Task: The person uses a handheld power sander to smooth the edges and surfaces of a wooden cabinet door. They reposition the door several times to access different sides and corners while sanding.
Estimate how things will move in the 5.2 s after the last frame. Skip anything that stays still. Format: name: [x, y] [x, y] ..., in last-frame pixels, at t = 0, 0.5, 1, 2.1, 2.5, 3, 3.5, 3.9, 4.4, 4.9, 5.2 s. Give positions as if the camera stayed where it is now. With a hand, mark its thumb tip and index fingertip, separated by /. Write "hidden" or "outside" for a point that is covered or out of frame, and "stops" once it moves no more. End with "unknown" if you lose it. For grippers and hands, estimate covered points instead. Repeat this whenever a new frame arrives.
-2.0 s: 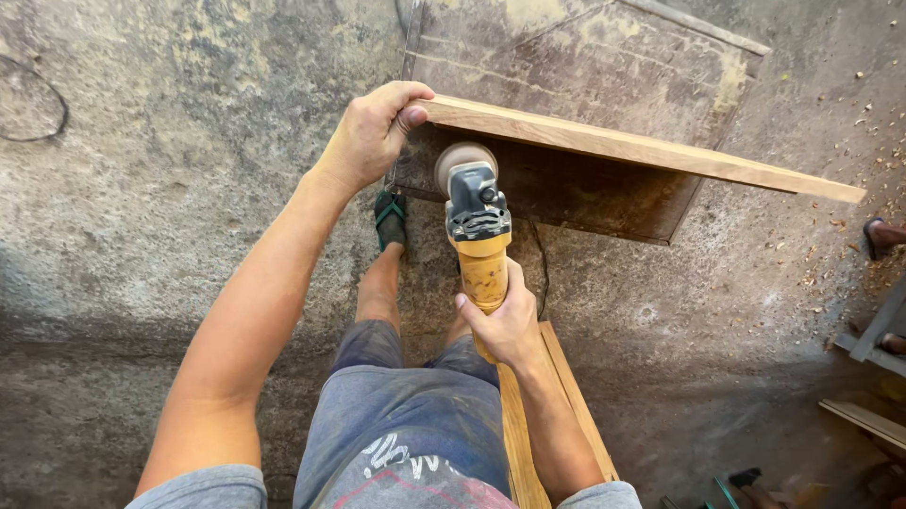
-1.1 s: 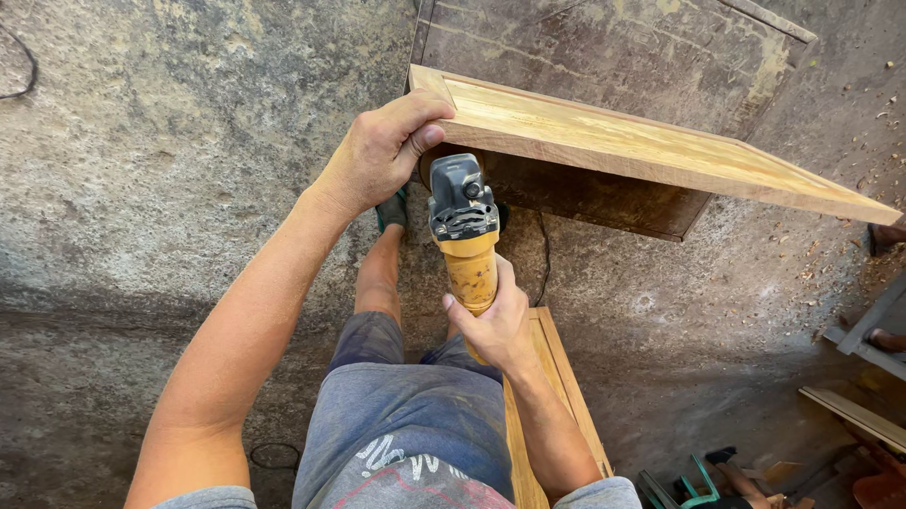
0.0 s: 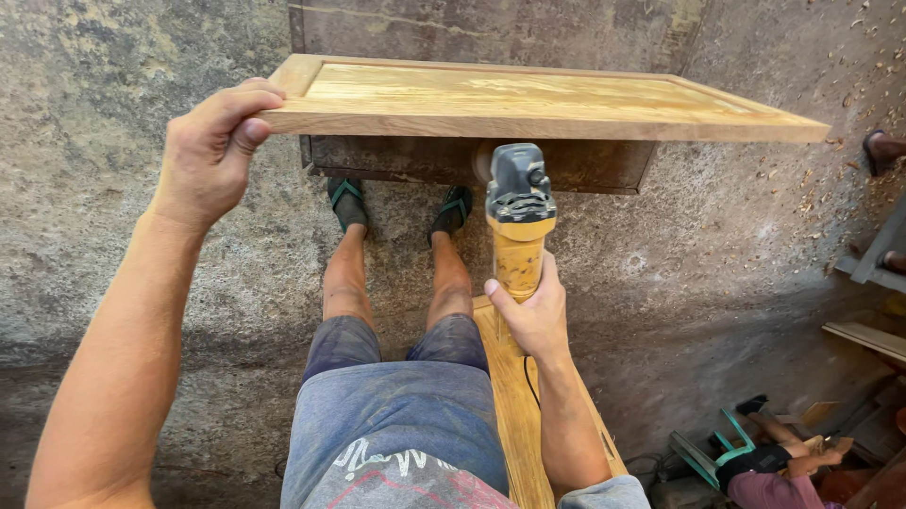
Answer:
yellow handheld power sander: [520, 235] [557, 282] [504, 277] [433, 251] [436, 244] [520, 253] [565, 280] [525, 278] [491, 252] [483, 244] [494, 242]
light wooden cabinet door: [524, 102] [525, 99] [463, 107] [435, 116] [444, 114] [439, 112] [434, 116] [414, 82] [402, 78] [410, 74] [423, 77]
left hand: [273, 118]/[274, 100] [409, 132]/[396, 88] [366, 110]/[375, 90] [349, 135]/[345, 112] [346, 129]/[343, 110] [338, 118]/[336, 107] [307, 113]/[301, 99] [361, 97]/[346, 78] [434, 102]/[421, 89] stops
right hand: [491, 284]/[520, 249] [521, 327]/[546, 298] [482, 323]/[512, 280] [416, 302]/[448, 250] [420, 295]/[452, 245] [496, 297]/[524, 264] [536, 322]/[562, 292] [501, 322]/[529, 282] [473, 302]/[504, 256] [467, 292]/[497, 247] [479, 292]/[508, 249]

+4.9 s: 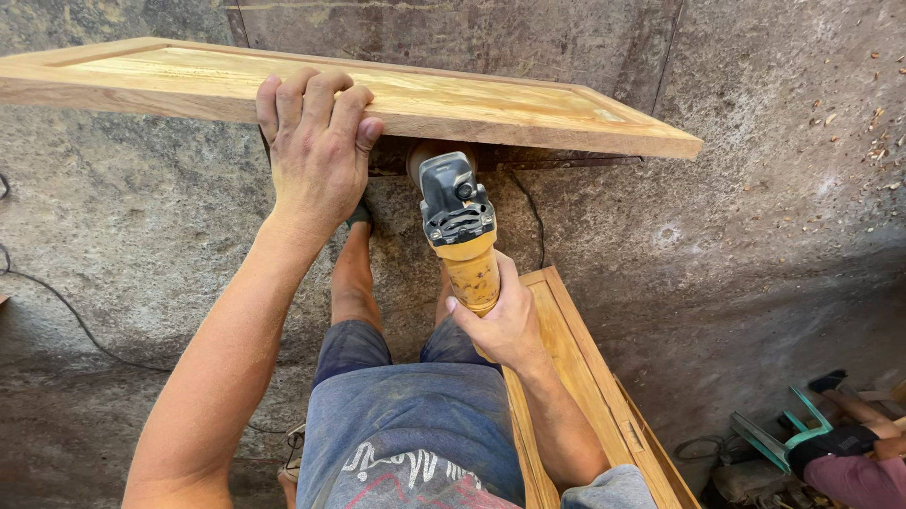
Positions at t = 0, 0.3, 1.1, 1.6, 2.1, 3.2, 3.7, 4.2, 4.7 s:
yellow handheld power sander: [466, 249] [478, 247] [616, 261] [657, 281] [616, 267] [602, 249] [667, 296] [691, 318] [697, 302]
light wooden cabinet door: [347, 91] [362, 91] [438, 106] [450, 99] [424, 87] [426, 93] [409, 81] [343, 78] [404, 88]
left hand: [376, 118]/[362, 102] [378, 117]/[364, 106] [387, 130]/[369, 122] [381, 123]/[365, 112] [374, 105]/[359, 97] [352, 114]/[342, 105] [437, 125]/[410, 86] [496, 88]/[511, 56] [525, 97]/[525, 86]
right hand: [452, 302]/[483, 250] [463, 301]/[495, 250] [587, 303]/[614, 273] [618, 316]/[637, 297] [589, 308]/[615, 278] [580, 293]/[608, 257] [626, 325]/[646, 305] [645, 346]/[661, 322] [648, 330]/[670, 298]

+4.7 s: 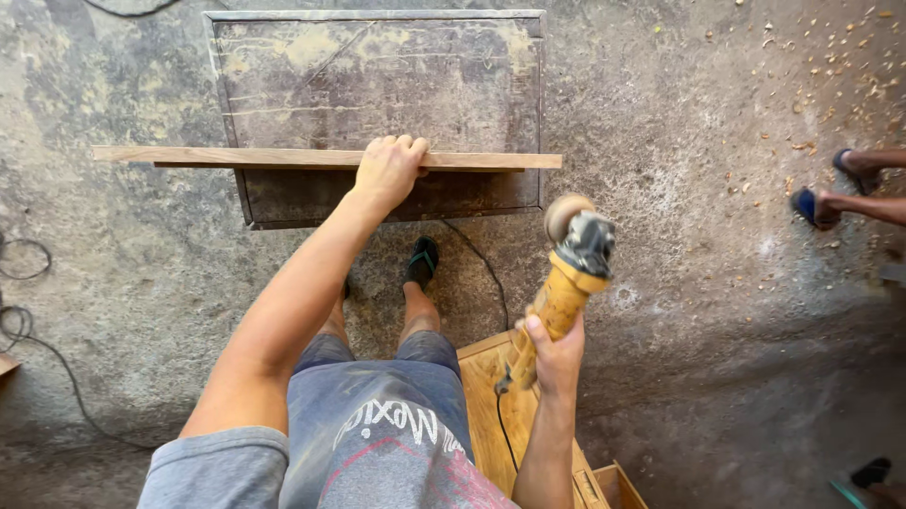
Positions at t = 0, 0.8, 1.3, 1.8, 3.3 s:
yellow handheld power sander: [566, 288] [489, 151] [500, 138] [492, 130] [493, 170]
light wooden cabinet door: [328, 158] [324, 188] [332, 172] [334, 168] [356, 192]
left hand: [416, 162]/[412, 154] [355, 199]/[349, 165] outside outside [216, 204]/[202, 189]
right hand: [531, 317]/[550, 293] [462, 179]/[481, 165] [470, 165]/[489, 154] [463, 159]/[481, 148] [466, 203]/[482, 183]

